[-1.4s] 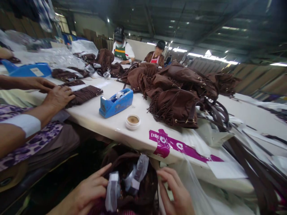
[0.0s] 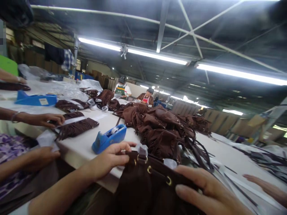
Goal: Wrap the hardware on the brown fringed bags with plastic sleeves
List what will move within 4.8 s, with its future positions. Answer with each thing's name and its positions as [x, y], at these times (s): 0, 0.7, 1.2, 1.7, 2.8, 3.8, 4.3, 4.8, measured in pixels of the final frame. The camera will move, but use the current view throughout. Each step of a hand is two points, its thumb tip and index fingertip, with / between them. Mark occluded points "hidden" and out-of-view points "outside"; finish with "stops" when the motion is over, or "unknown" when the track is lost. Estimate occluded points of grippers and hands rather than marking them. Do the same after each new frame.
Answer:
brown fringed bag: [150, 188] [155, 166] [151, 166] [157, 165] [147, 150] [147, 146] stops
left hand: [131, 161]/[128, 159] [130, 156]/[137, 153] [125, 158]/[128, 159] [158, 178]/[160, 169] [135, 154]/[136, 157] [149, 143]/[145, 154] [149, 148]/[143, 156] [145, 145]/[142, 152]
right hand: [175, 188]/[168, 176] [167, 171]/[163, 172] [153, 156]/[152, 158] unknown

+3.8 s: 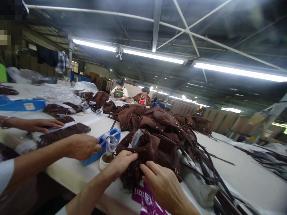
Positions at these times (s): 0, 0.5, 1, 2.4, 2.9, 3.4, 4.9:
brown fringed bag: [141, 155] [139, 155] [140, 155] [138, 163] stops
left hand: [142, 154]/[139, 166] [142, 160]/[136, 168] [138, 156]/[135, 163] outside/[130, 207] [132, 206]/outside [130, 203]/outside outside

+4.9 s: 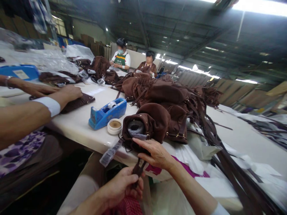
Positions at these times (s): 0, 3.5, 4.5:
brown fringed bag: [147, 127] [144, 135] [145, 135]
white translucent plastic sleeve: hidden [148, 202] [144, 180]
left hand: [142, 177]/[144, 176] [140, 180]/[142, 186] [137, 180]/[137, 168]
right hand: [139, 155]/[133, 140] [153, 199]/[154, 186] [147, 178]/[148, 170]

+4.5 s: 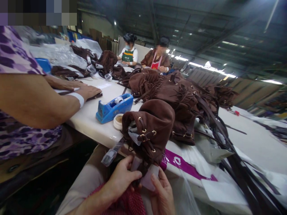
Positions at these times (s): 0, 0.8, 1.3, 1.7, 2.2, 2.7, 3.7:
white translucent plastic sleeve: [148, 176] [149, 172] [150, 176] [150, 177] [145, 175] [143, 173] [142, 174]
left hand: [141, 174]/[141, 163] [143, 172]/[145, 172] [141, 168]/[144, 166] [141, 168]/[144, 166] [139, 168]/[143, 166] [142, 170]/[143, 165] [145, 165]/[143, 168]

